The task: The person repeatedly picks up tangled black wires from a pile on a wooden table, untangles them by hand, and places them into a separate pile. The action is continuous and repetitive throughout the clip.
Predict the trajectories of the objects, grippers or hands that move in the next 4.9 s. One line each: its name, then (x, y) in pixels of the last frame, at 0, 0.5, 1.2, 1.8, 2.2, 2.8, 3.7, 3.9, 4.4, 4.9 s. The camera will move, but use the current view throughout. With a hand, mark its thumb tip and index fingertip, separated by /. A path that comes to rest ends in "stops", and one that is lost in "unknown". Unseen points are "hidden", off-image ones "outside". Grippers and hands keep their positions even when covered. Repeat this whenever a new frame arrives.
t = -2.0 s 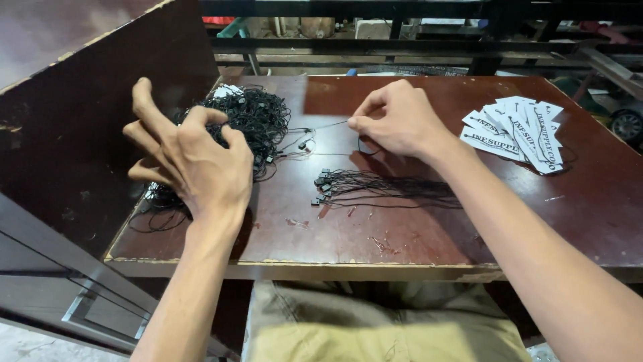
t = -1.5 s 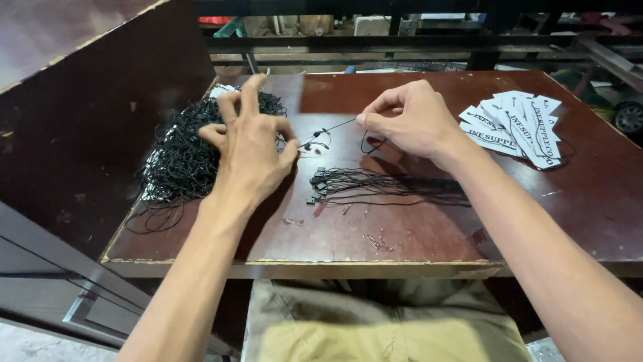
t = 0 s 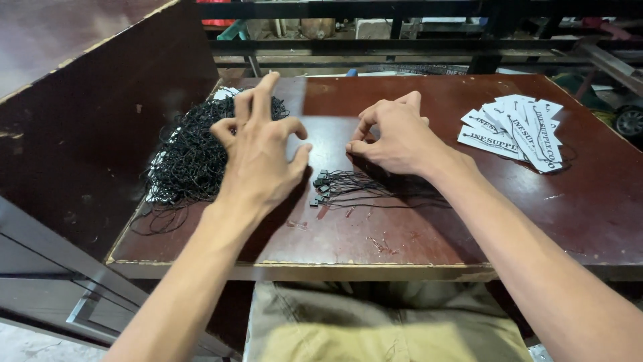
black tag string: (352, 154) (362, 162) (343, 147) (352, 148) (369, 140) (361, 146) (379, 164) (379, 169) (381, 163) (387, 175)
left hand: (311, 152)/(303, 147) (340, 150)/(343, 138) (344, 140)/(330, 144) (305, 136)/(301, 141) (294, 138)/(290, 146) (287, 151)/(284, 159) (310, 148)/(303, 153) (312, 151)/(305, 159) (305, 159)/(301, 167) (314, 171)/(312, 177)
right hand: (343, 148)/(355, 151) (339, 139)/(343, 144) (332, 137)/(344, 151) (368, 157)/(367, 163) (400, 147)/(402, 155) (425, 150)/(427, 161) (444, 165)/(451, 181) (447, 166)/(455, 183) (456, 168)/(455, 175) (462, 178)/(460, 183)

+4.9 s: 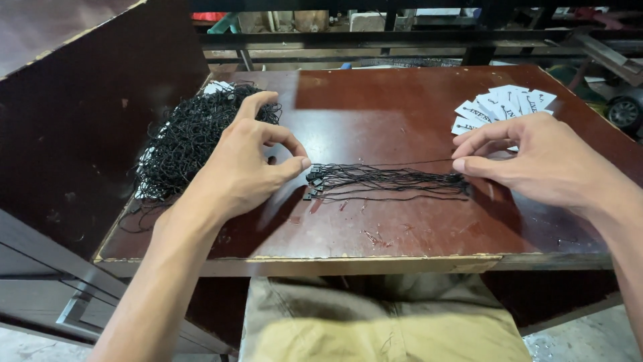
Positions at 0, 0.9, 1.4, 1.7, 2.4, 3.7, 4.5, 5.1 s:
black tag string: hidden hidden hidden hidden (271, 135) (320, 112) (325, 126) (318, 128)
left hand: (307, 162)/(306, 168) (299, 172)/(304, 177) (235, 169)/(231, 157) (233, 169)/(223, 150) (220, 161)/(217, 148) (272, 133)/(272, 133) (268, 130)/(271, 130) (291, 130)/(284, 135)
right hand: (458, 166)/(456, 172) (463, 174)/(469, 195) (409, 145)/(410, 153) (311, 134)/(314, 139) (279, 122)/(284, 138) (357, 110)/(381, 122) (369, 118)/(386, 132) (348, 125)/(342, 147)

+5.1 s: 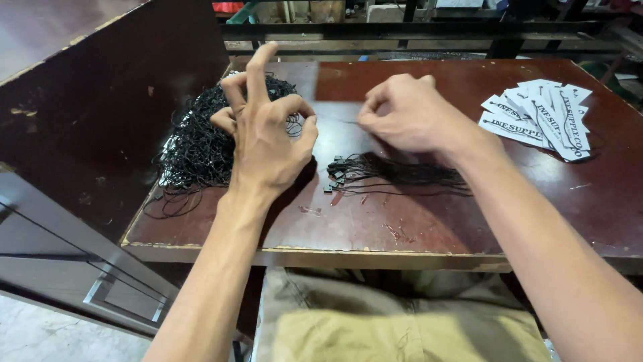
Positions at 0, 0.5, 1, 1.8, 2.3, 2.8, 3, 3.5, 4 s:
black tag string: (340, 121) (327, 122) (325, 110) (330, 122) (336, 114) (343, 113) (360, 105) (357, 105) (344, 112)
left hand: (311, 122)/(304, 127) (314, 127)/(310, 131) (299, 122)/(292, 119) (273, 109)/(268, 117) (282, 122)/(283, 131) (306, 118)/(302, 125) (291, 127)/(291, 136) (342, 133)/(332, 118) (339, 128)/(338, 118)
right hand: (370, 118)/(363, 140) (335, 126)/(334, 117) (342, 109)/(346, 120) (355, 124)/(354, 135) (354, 113)/(354, 124) (350, 113)/(352, 122) (365, 102)/(366, 108) (363, 113)/(364, 113) (349, 118)/(353, 115)

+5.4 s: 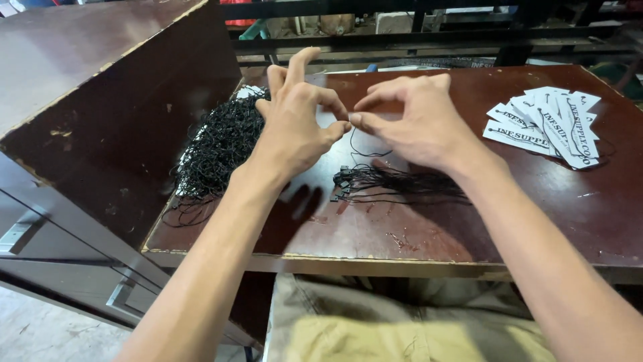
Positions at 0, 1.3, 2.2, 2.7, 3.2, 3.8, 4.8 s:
black tag string: (354, 147) (371, 148) (378, 144) (356, 138) (356, 128) (379, 144) (422, 170)
left hand: (349, 130)/(347, 129) (345, 132)/(344, 127) (336, 129)/(335, 128) (299, 124)/(299, 122) (286, 128)/(284, 126) (315, 144)/(313, 145) (346, 179)/(349, 183)
right hand: (347, 123)/(353, 113) (348, 125)/(355, 134) (353, 128)/(359, 137) (370, 150)/(371, 150) (410, 137)/(408, 141) (442, 139)/(443, 148) (500, 171)/(498, 177)

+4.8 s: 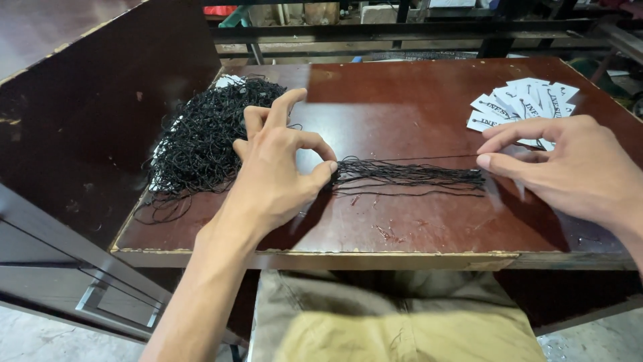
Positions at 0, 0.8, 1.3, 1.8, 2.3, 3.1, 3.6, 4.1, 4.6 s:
black tag string: hidden hidden hidden hidden hidden (287, 132) (290, 124) (329, 107) (329, 102)
left hand: (330, 170)/(333, 174) (312, 176)/(333, 171) (310, 174)/(329, 172) (281, 155)/(288, 147) (280, 140)/(279, 136) (255, 129)/(249, 139) (269, 131)/(266, 134) (250, 128)/(238, 132) (259, 121)/(243, 121)
right hand: (484, 160)/(482, 166) (487, 169)/(485, 172) (491, 167)/(487, 173) (486, 156)/(488, 162) (419, 121)/(417, 120) (286, 131)/(295, 135) (305, 120)/(308, 129) (381, 101)/(374, 114) (380, 93)/(373, 101)

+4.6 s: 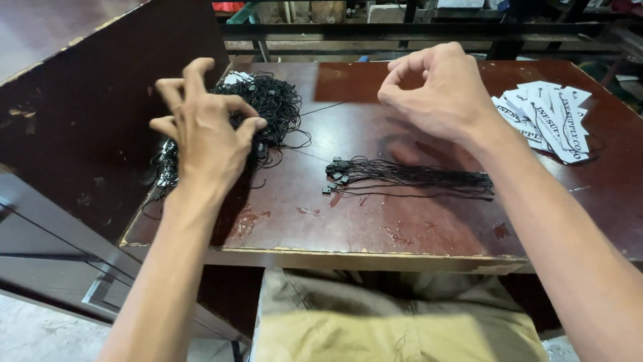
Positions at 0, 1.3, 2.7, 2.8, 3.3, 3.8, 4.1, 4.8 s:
black tag string: (340, 104) (344, 122) (358, 114) (361, 115) (327, 125) (326, 115) (343, 108) (358, 103)
left hand: (267, 121)/(252, 120) (250, 125)/(242, 128) (297, 135)/(299, 122) (296, 138)/(298, 134) (315, 131)/(318, 129) (301, 140)/(302, 138) (263, 140)/(263, 139) (333, 139)/(328, 144)
right hand: (391, 96)/(384, 104) (399, 127)/(394, 136) (414, 111)/(413, 111) (416, 109)/(415, 111) (333, 124)/(327, 111) (326, 116)/(328, 123) (348, 108)/(346, 114) (364, 106)/(360, 110)

